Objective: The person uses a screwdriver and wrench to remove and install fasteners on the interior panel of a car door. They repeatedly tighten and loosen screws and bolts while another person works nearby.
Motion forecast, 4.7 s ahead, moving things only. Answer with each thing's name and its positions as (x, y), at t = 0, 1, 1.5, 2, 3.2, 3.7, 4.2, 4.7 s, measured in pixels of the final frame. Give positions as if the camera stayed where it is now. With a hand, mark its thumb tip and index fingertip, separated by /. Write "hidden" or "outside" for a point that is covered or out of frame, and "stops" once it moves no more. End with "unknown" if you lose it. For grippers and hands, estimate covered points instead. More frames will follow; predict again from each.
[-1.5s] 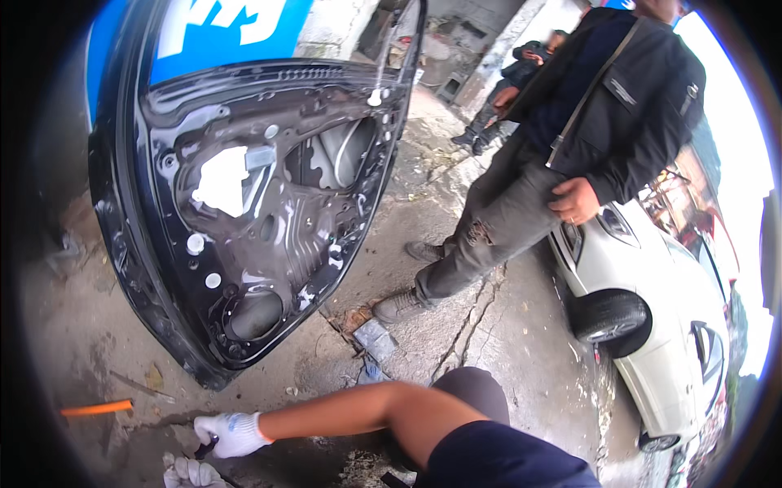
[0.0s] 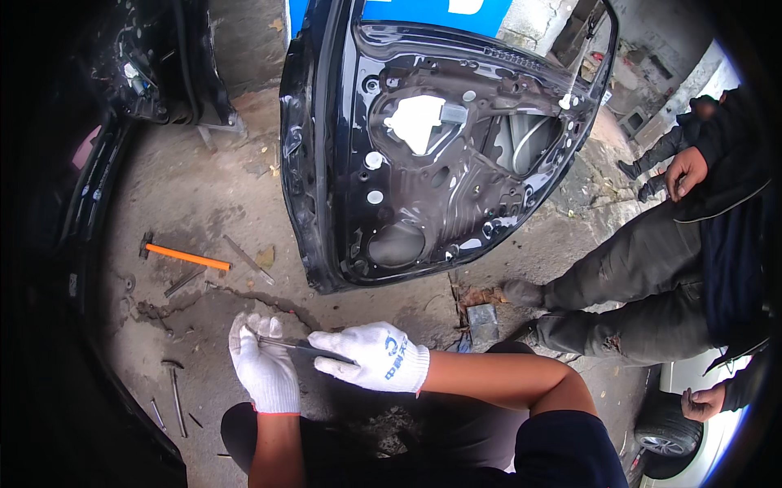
black-handled screwdriver with ratchet wrench: (312, 350) (315, 341) (327, 333) (436, 175) (451, 177) (463, 177) (462, 173) (464, 166)
left hand: (240, 329)/(240, 315) (243, 328)/(243, 310) (283, 325)/(293, 315) (270, 338)/(288, 314) (278, 343)/(297, 335) (284, 340)/(300, 334) (281, 353)/(297, 349) (281, 371)/(301, 366)
right hand: (321, 364)/(315, 337) (339, 323)/(324, 333) (348, 349)/(313, 319) (449, 204)/(448, 184) (456, 192)/(456, 180) (478, 168)/(468, 182) (458, 174)/(466, 176) (459, 172)/(475, 173)

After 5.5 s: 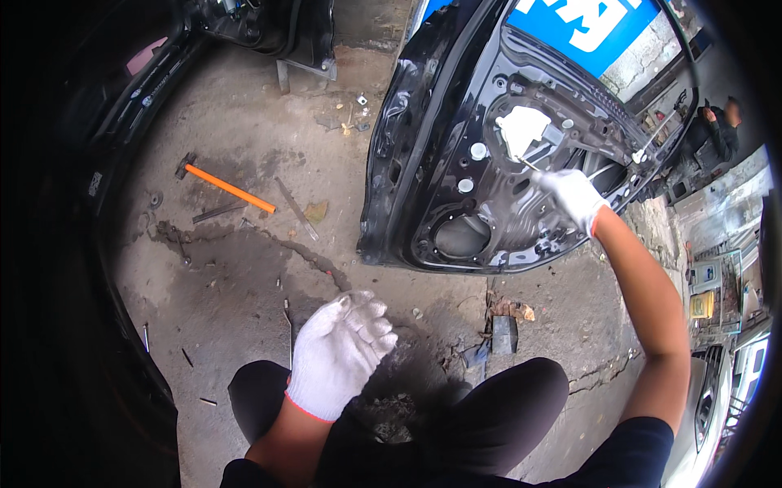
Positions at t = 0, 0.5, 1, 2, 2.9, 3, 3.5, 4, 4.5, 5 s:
right hand: (537, 181)/(540, 197) (537, 183)/(549, 194) (555, 165)/(545, 186) (533, 192)/(549, 197) (540, 180)/(542, 193) (537, 183)/(541, 194) (534, 192)/(549, 188) (537, 195)/(548, 186) (534, 188)/(542, 197) (532, 182)/(542, 190)

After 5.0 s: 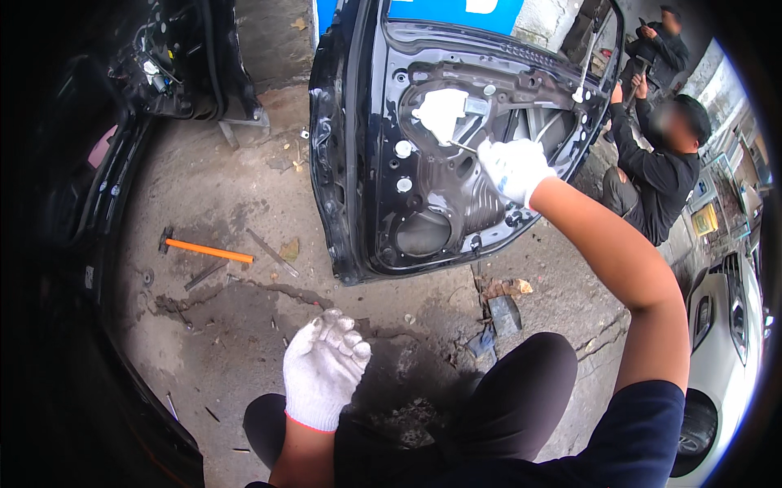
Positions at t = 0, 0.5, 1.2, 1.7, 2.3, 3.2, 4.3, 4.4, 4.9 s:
black-handled screwdriver with ratchet wrench: (474, 151) (476, 151) (471, 150) (471, 150) (470, 154) (467, 157) (456, 365) (448, 363) (435, 373)
left hand: (315, 318)/(331, 313) (318, 318)/(334, 312) (342, 320)/(355, 318) (347, 324)/(360, 322) (363, 314)/(362, 304) (435, 143)/(430, 141) (268, 328)/(266, 322) (274, 326)/(274, 319) (245, 353)/(249, 348)
right hand: (468, 159)/(484, 163) (472, 157)/(486, 145) (468, 158)/(479, 154) (473, 162)/(478, 154) (472, 164)/(477, 156) (472, 168)/(470, 164) (477, 375)/(471, 360) (469, 376)/(464, 359) (460, 384)/(451, 368)

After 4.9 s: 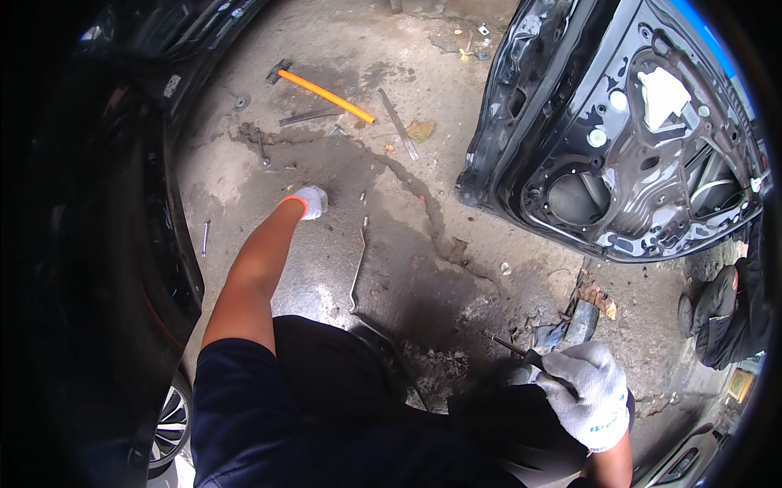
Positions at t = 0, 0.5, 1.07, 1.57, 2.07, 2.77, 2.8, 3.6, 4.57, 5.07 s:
black-handled screwdriver with ratchet wrench: (530, 356) (590, 268) (579, 239) (583, 239) (587, 238) (692, 123) (689, 122) (674, 111) (671, 116) (670, 110)
left hand: (313, 212)/(320, 209) (336, 215)/(345, 212) (333, 216)/(340, 214) (336, 210)/(345, 204) (414, 179)/(418, 146) (539, 173)/(510, 126) stops
right hand: (543, 383)/(552, 363) (588, 280)/(592, 269) (580, 250)/(582, 242) (583, 250)/(585, 241) (585, 246)/(588, 240) (703, 138)/(709, 141) (700, 134)/(706, 137) (683, 119)/(689, 123) (674, 127)/(681, 126) (672, 122)/(673, 118)

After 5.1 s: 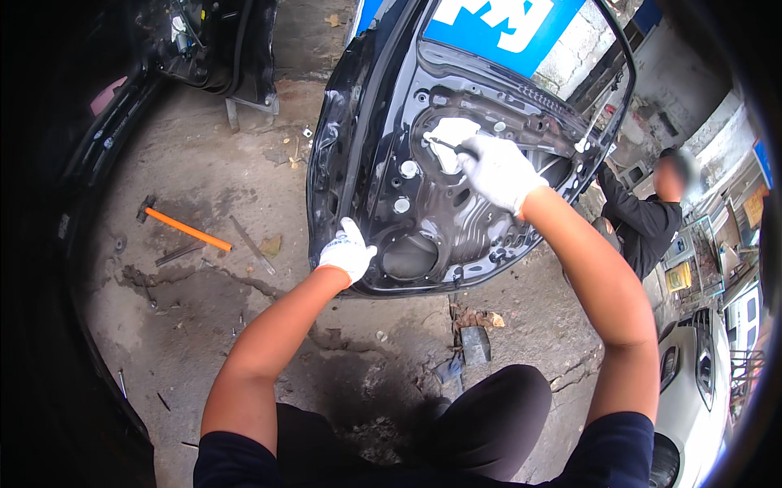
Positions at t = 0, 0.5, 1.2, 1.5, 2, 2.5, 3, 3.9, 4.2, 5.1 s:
left hand: (374, 249)/(341, 219) (376, 249)/(344, 220) (378, 248)/(349, 219) (379, 249)/(353, 226) (381, 248)/(359, 236) (379, 248)/(358, 235) (380, 247)/(356, 234) (379, 247)/(353, 232) (379, 247)/(353, 231) (378, 249)/(350, 227)
right hand: (461, 159)/(464, 153) (467, 159)/(476, 162) (463, 148)/(464, 164) (464, 156)/(479, 159) (458, 146)/(475, 163) (473, 158)/(474, 164) (463, 160)/(477, 159) (468, 166)/(485, 159) (463, 160)/(484, 156) (466, 144)/(474, 160)

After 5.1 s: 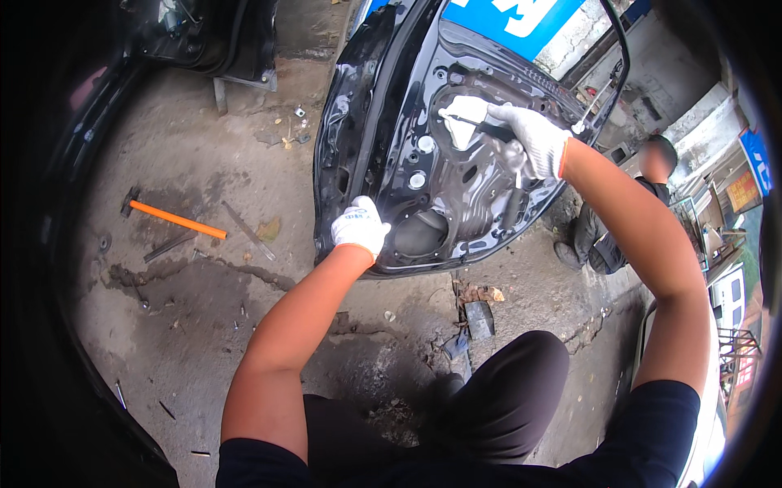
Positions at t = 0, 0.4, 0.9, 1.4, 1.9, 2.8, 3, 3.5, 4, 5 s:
black-handled screwdriver with ratchet wrench: (484, 127) (483, 127) (480, 130) (479, 126) (484, 118) (483, 136) (477, 131) (484, 131) (483, 122) (470, 117)
left hand: (386, 227)/(355, 205) (386, 225)/(355, 202) (387, 225)/(355, 203) (386, 225)/(355, 204) (386, 226)/(356, 207) (382, 225)/(350, 206) (386, 227)/(356, 208) (387, 224)/(358, 205) (385, 227)/(355, 207) (410, 117)/(406, 112)
right hand: (483, 121)/(487, 138) (481, 115)/(485, 134) (476, 137)/(486, 137) (488, 141)/(498, 133) (483, 107)/(487, 87) (472, 145)/(480, 141) (482, 160)/(487, 128) (481, 123)/(496, 112) (485, 117)/(491, 111) (473, 126)/(469, 118)

